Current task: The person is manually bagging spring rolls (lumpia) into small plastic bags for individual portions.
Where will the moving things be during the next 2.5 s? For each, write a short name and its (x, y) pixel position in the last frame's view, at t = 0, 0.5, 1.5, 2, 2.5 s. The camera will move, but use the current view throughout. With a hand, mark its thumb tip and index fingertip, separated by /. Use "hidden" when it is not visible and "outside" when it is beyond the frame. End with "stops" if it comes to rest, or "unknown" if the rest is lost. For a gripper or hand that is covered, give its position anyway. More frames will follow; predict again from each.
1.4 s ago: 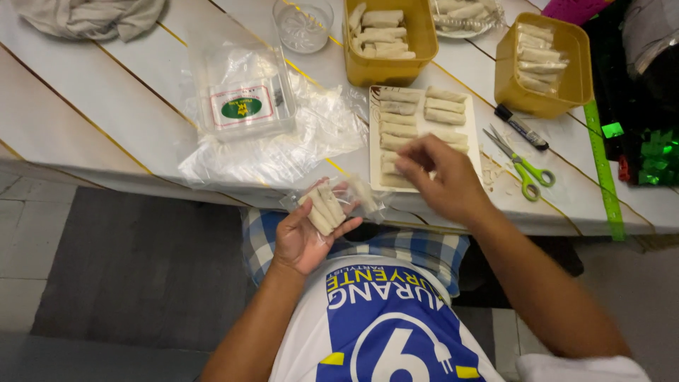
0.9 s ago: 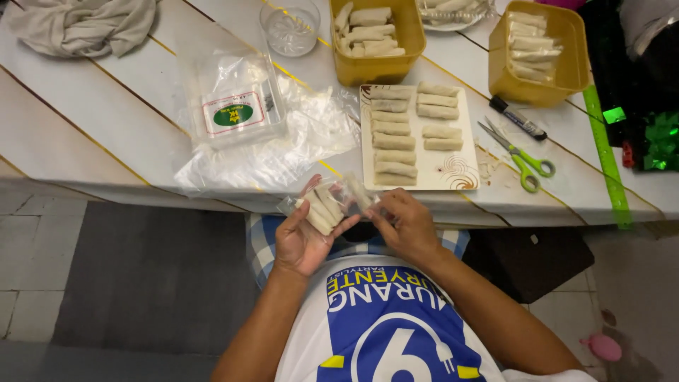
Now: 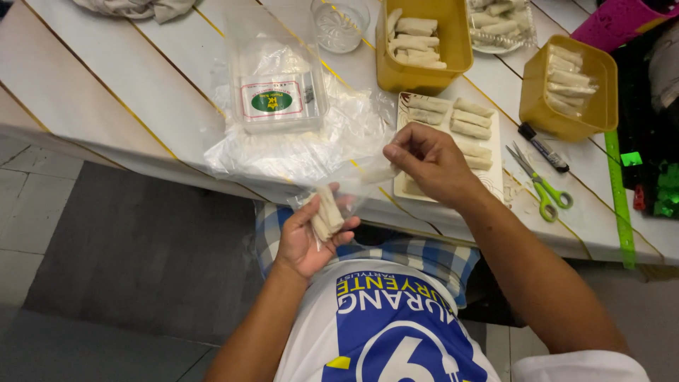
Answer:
left hand: (316, 202)/(337, 187) (309, 198)/(341, 182) (281, 200)/(331, 170) (277, 193)/(334, 162) (282, 195)/(338, 167)
right hand: (385, 149)/(390, 151) (389, 146)/(391, 148) (393, 184)/(384, 183) (396, 186)/(389, 177) (398, 177)/(387, 170)

